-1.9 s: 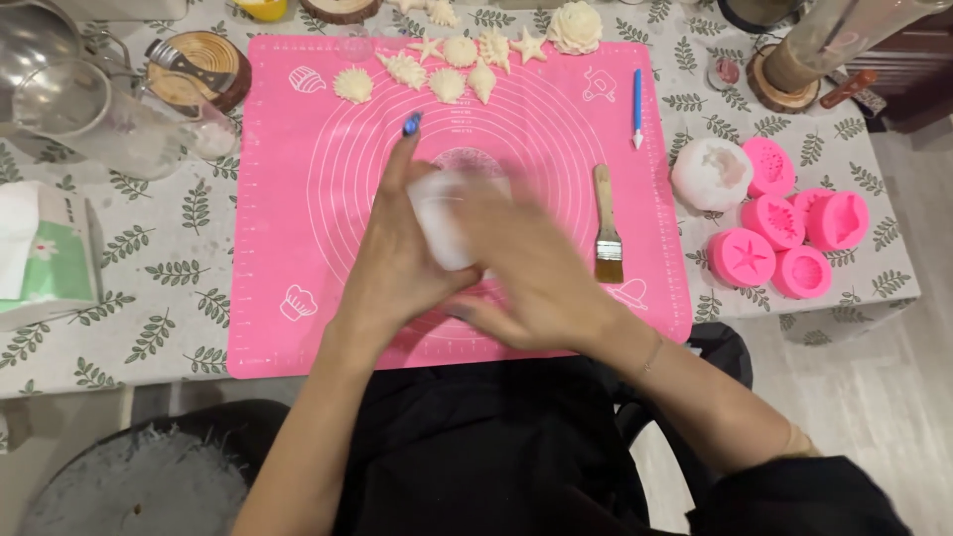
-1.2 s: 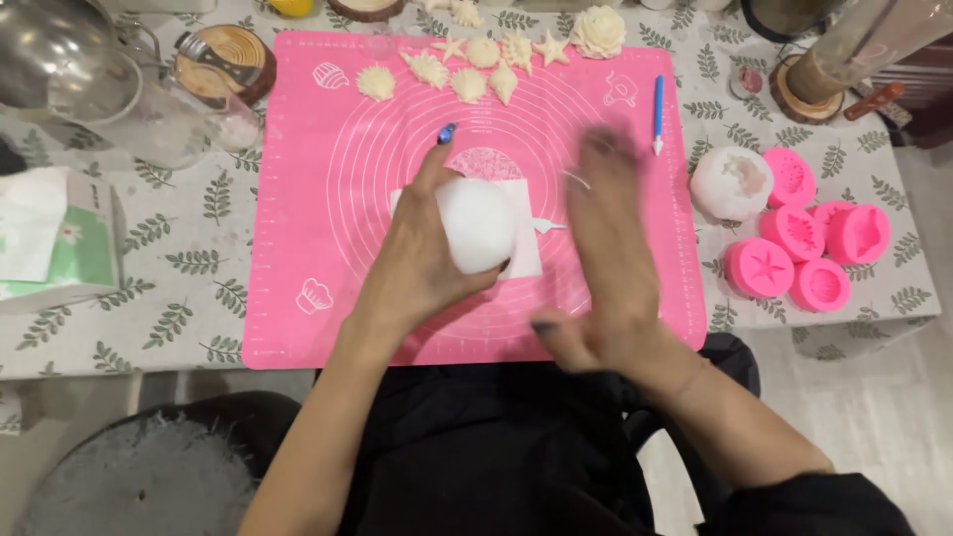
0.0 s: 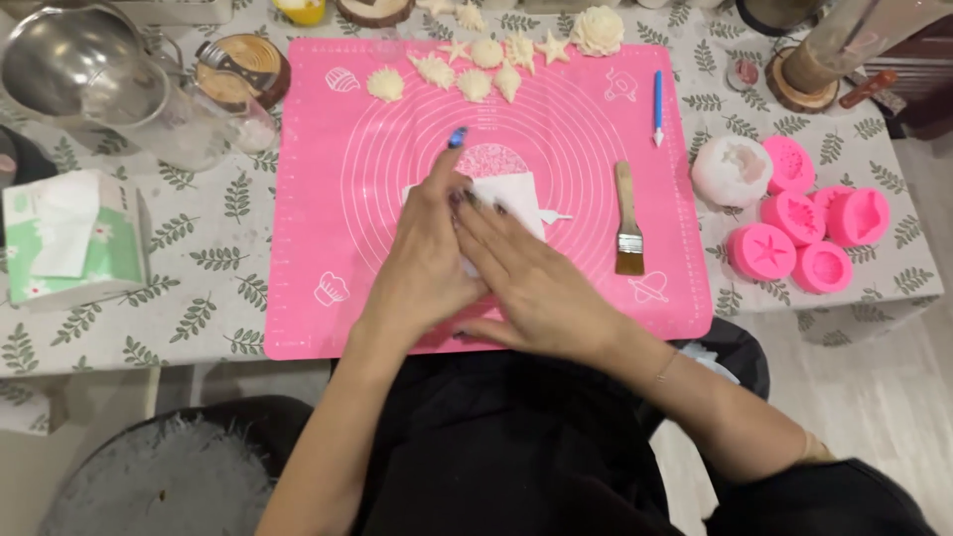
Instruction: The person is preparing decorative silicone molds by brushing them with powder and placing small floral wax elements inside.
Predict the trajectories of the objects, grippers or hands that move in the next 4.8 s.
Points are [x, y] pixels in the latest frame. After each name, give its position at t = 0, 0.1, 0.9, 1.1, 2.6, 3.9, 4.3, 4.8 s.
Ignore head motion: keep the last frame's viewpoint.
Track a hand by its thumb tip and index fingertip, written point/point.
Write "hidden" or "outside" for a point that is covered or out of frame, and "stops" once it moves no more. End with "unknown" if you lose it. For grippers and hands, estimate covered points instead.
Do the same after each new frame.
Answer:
white round silicone rose mold: [469, 250] [476, 228] [413, 195] [441, 199] [470, 232] [441, 229] [453, 230] [450, 232]
wooden-handled flat brush: [627, 219] [627, 219] [627, 219] [627, 219] [627, 219] [658, 167] [498, 206] [505, 216]
left hand: [501, 269]/[449, 146] [500, 275]/[437, 148] [346, 179]/[413, 157] [373, 183]/[438, 169] [413, 195]/[457, 201] [391, 193]/[446, 171] [399, 194]/[458, 170] [407, 195]/[470, 176]
right hand: [459, 329]/[460, 225] [480, 306]/[498, 179] [514, 221]/[507, 197] [481, 219]/[474, 197] [505, 226]/[474, 229] [633, 173]/[645, 153] [507, 216]/[506, 207] [504, 206]/[492, 218]

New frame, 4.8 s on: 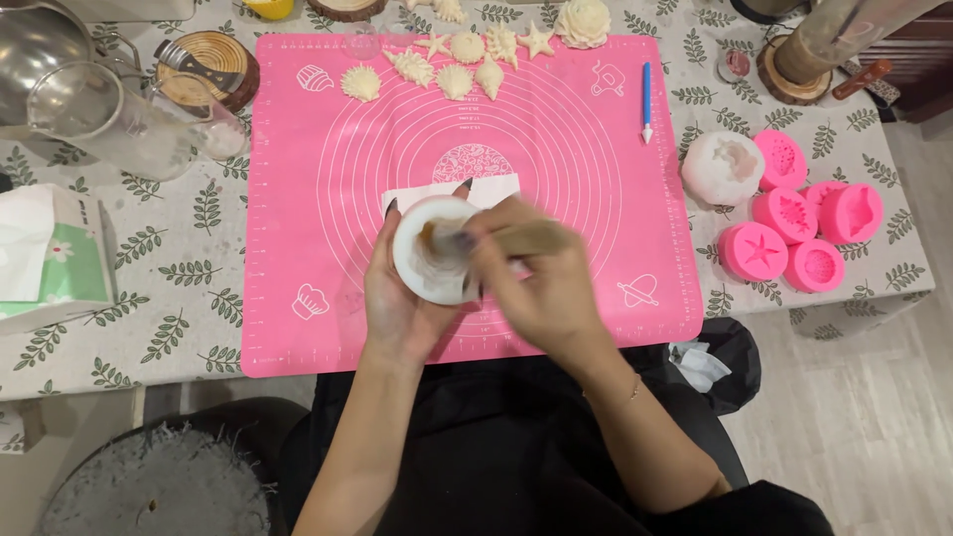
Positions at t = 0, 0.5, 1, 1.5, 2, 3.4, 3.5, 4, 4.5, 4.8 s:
white round silicone rose mold: [438, 249] [429, 248] [419, 247] [425, 246] [424, 246] [448, 185] [444, 188] [421, 190] [425, 194] [445, 197]
wooden-handled flat brush: [491, 240] [466, 259] [466, 249] [495, 242] [493, 227] [511, 220] [510, 237] [491, 229] [481, 239] [481, 215]
left hand: [392, 213]/[457, 191] [386, 211]/[457, 188] [373, 210]/[446, 189] [370, 212]/[435, 194] [366, 211]/[431, 195] [421, 162]/[456, 124] [415, 161]/[441, 119] [377, 157]/[425, 132] [373, 163]/[434, 138] [395, 158]/[455, 135]
right hand: [490, 227]/[479, 240] [461, 257]/[458, 257] [443, 258]/[441, 258] [484, 241]/[478, 238] [484, 230]/[475, 252] [530, 225]/[518, 217] [514, 248]/[500, 248] [495, 247]/[482, 257] [497, 262]/[482, 265] [501, 254]/[486, 251]

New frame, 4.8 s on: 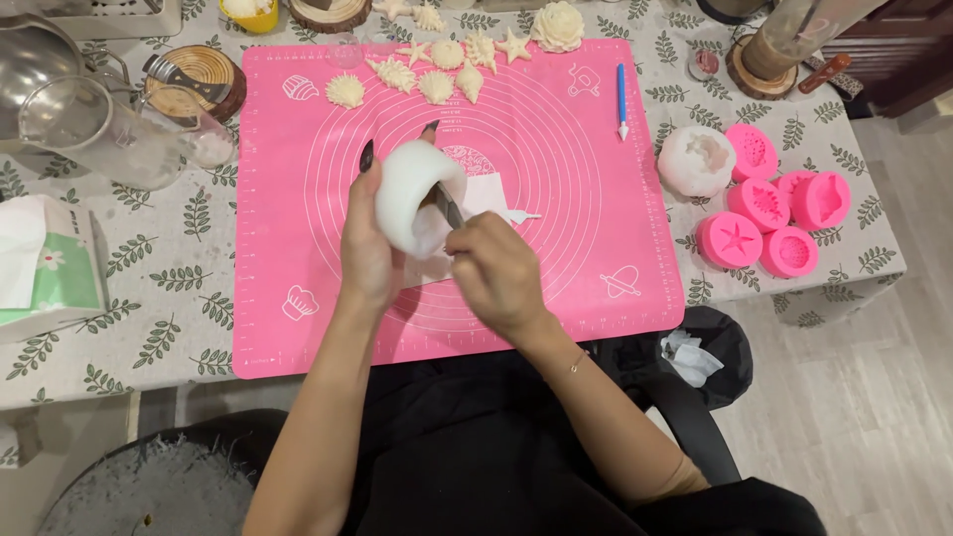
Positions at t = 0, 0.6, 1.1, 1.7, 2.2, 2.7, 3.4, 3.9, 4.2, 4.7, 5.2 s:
white round silicone rose mold: [418, 198] [411, 200] [412, 199] [405, 203] [396, 213] [382, 214] [381, 223] [401, 219] [400, 214] [397, 209] [386, 219]
wooden-handled flat brush: [454, 214] [448, 217] [454, 224] [456, 246] [464, 240] [446, 243] [502, 238] [459, 251] [475, 247] [484, 240] [466, 244]
left hand: [366, 161]/[426, 138] [354, 159]/[417, 144] [357, 160]/[418, 142] [356, 170]/[407, 144] [347, 190]/[394, 176] [319, 191]/[368, 162] [290, 201]/[388, 173] [362, 190]/[408, 183] [361, 188]/[398, 163] [355, 181]/[387, 152] [341, 188]/[382, 159]
right hand: [474, 251]/[459, 248] [476, 239]/[467, 245] [460, 260]/[444, 255] [464, 247]/[446, 251] [470, 238]/[449, 243] [451, 245]/[432, 245] [505, 247]/[487, 235] [459, 255]/[447, 254] [466, 243]/[458, 252] [477, 232]/[472, 244] [460, 243]/[451, 252]

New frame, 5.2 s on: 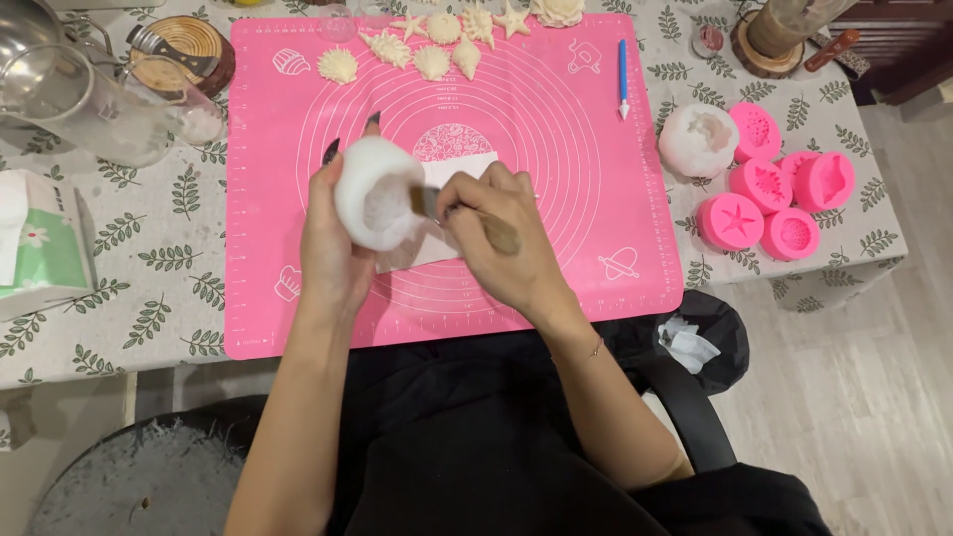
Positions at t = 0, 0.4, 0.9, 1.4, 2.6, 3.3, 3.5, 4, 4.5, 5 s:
white round silicone rose mold: [380, 194] [373, 192] [377, 200] [360, 209] [328, 203] [541, 89] [537, 80] [489, 72] [473, 169] [442, 188]
wooden-handled flat brush: [462, 217] [437, 227] [430, 231] [534, 208] [610, 192] [592, 190] stops
small pointed white paper scrap: [520, 193] [520, 193] [520, 193] [520, 193] [526, 198] [556, 195] [577, 198] [551, 191] [542, 120] [485, 130]
left hand: [332, 159]/[376, 131] [320, 160]/[369, 131] [315, 169]/[373, 134] [371, 209]/[341, 147] [252, 164]/[315, 155] [517, 33]/[546, 67] [512, 15]/[545, 48] [456, 26]/[489, 35] [391, 142]/[498, 147] [377, 159]/[423, 145]
right hand: [456, 217]/[446, 227] [441, 230]/[422, 237] [442, 224]/[427, 236] [528, 209]/[514, 199] [536, 204]/[538, 189] [562, 203]/[566, 191] [585, 208]/[591, 196] [557, 200]/[558, 190] [555, 137]/[549, 113] [489, 151]/[493, 133]

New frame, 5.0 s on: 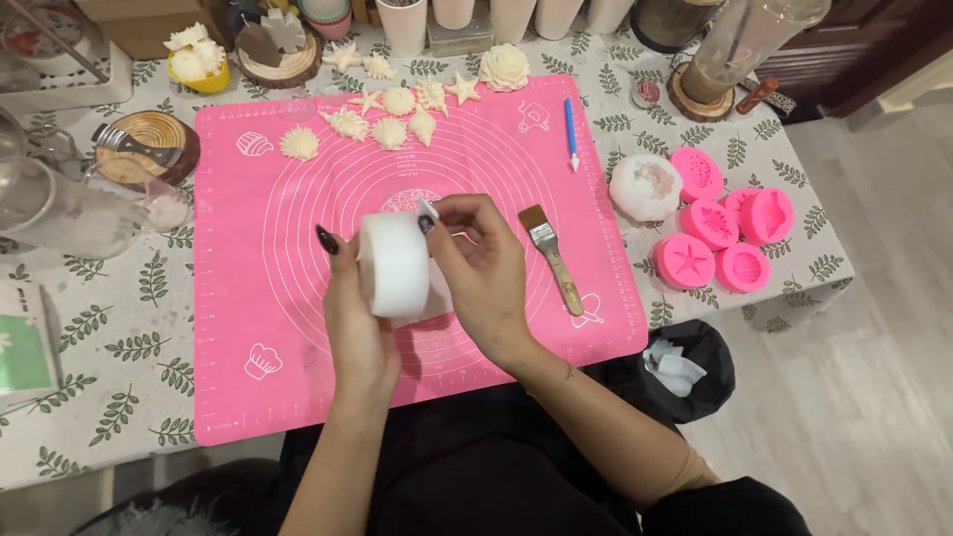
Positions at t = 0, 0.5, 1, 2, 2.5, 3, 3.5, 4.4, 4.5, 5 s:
white round silicone rose mold: [395, 265] [343, 274] [351, 270] [362, 268] [364, 269] [384, 257] [476, 179] [643, 100] [644, 117] [644, 117]
small pointed white paper scrap: [427, 211] [407, 232] [371, 253] hidden hidden [415, 233] [531, 231] [698, 227] [693, 227] [622, 224]
left hand: [325, 248]/[375, 224] [280, 245]/[361, 227] [304, 241]/[365, 208] [326, 236]/[378, 211] [337, 229]/[384, 220] [345, 215]/[406, 200] [411, 155]/[465, 148] [658, 101]/[594, 60] [635, 87]/[601, 55] [580, 92]/[568, 116]
right hand: [430, 232]/[433, 215] [429, 243]/[417, 216] [400, 260]/[390, 245] [391, 288]/[376, 275] [378, 275]/[367, 263] [438, 261]/[426, 249] [574, 282]/[571, 266] [708, 237]/[694, 241] [704, 238]/[690, 242] [625, 246]/[622, 234]

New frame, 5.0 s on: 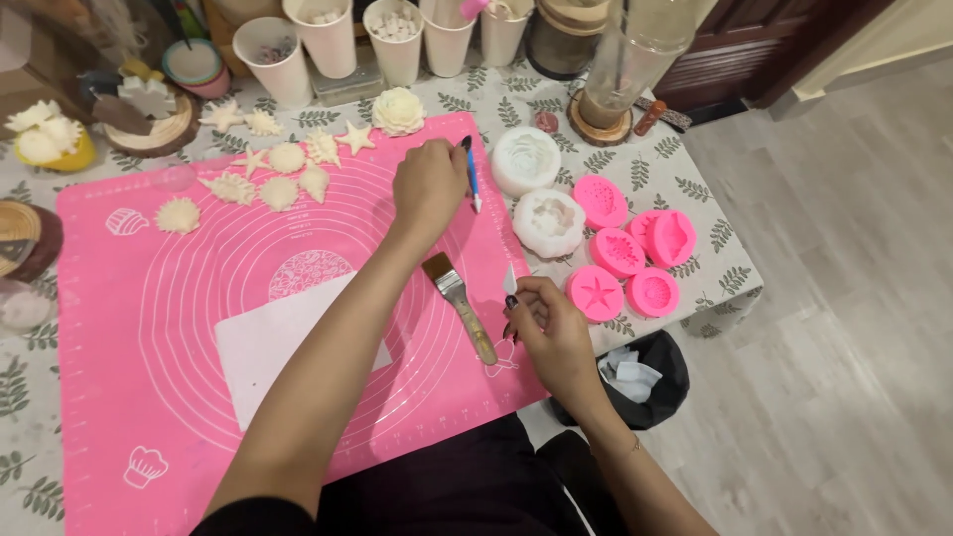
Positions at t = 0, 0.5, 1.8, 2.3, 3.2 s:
white rectangular paper tissue: [283, 345] [283, 345] [189, 386] [149, 397] [174, 374]
small pointed white paper scrap: [509, 283] [447, 303] [424, 292] [448, 252] hidden
left hand: [459, 147]/[454, 170] [231, 348]/[211, 330] [104, 418]/[98, 401] [213, 394]/[170, 357] [498, 363]/[498, 352]
right hand: [513, 307]/[511, 293] [455, 327]/[454, 323] [437, 308]/[441, 296] [456, 259]/[459, 254] [429, 257]/[428, 252]

